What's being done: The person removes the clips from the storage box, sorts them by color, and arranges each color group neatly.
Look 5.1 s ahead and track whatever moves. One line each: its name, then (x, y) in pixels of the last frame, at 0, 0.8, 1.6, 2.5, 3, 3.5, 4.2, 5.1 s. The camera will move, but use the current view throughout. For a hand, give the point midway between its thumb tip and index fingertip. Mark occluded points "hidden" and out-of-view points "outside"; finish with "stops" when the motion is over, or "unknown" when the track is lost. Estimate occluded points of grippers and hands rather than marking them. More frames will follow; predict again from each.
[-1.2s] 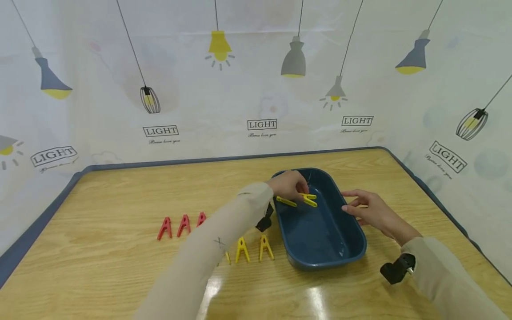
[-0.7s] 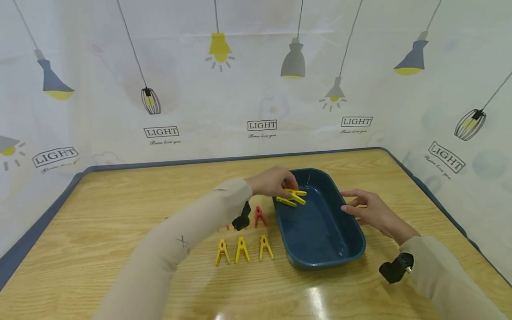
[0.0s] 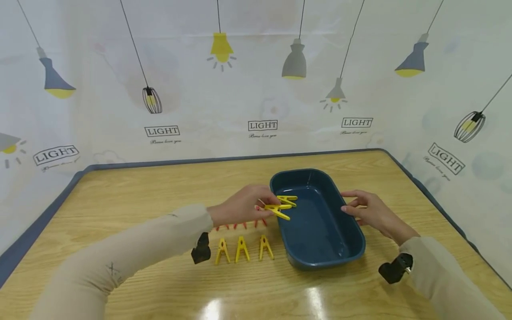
yellow clothespin: (278, 210) (223, 216) (197, 250) stops
left hand: (276, 208) (227, 215) (201, 243) stops

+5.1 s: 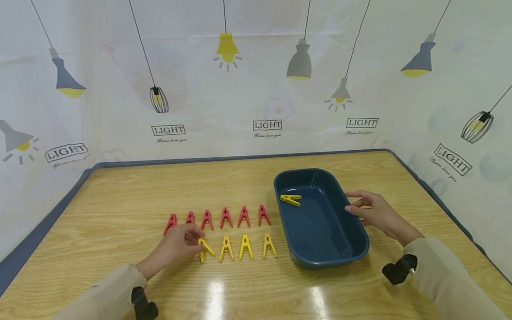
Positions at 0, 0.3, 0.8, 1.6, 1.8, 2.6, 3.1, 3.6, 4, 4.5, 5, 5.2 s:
left hand: (208, 239) (209, 237) (206, 237) (206, 236) (207, 229) (257, 201) (294, 191) (306, 196) (309, 194) (309, 196) (304, 197) (303, 198)

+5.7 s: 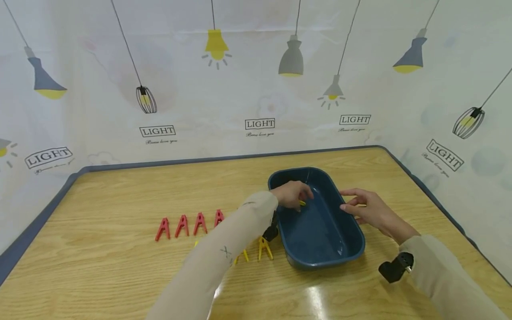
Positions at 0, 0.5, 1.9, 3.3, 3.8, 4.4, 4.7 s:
yellow clothespin: (301, 204) (297, 204) (308, 208) (301, 207) (293, 212) (262, 211) (239, 210)
left hand: (304, 202) (298, 198) (302, 204) (297, 204) (289, 209) (259, 206) (237, 203)

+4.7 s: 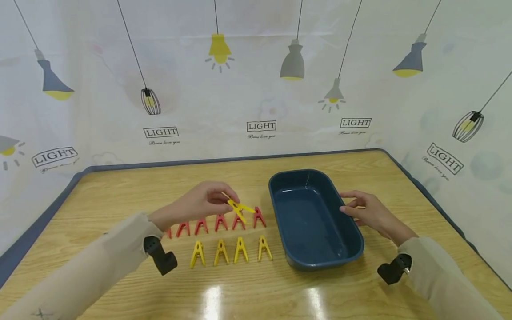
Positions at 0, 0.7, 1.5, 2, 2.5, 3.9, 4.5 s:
yellow clothespin: (239, 210) (199, 221) (170, 244) (172, 254) (176, 254) (180, 254) hidden
left hand: (237, 203) (202, 214) (175, 231) (179, 240) (183, 240) (187, 243) unknown

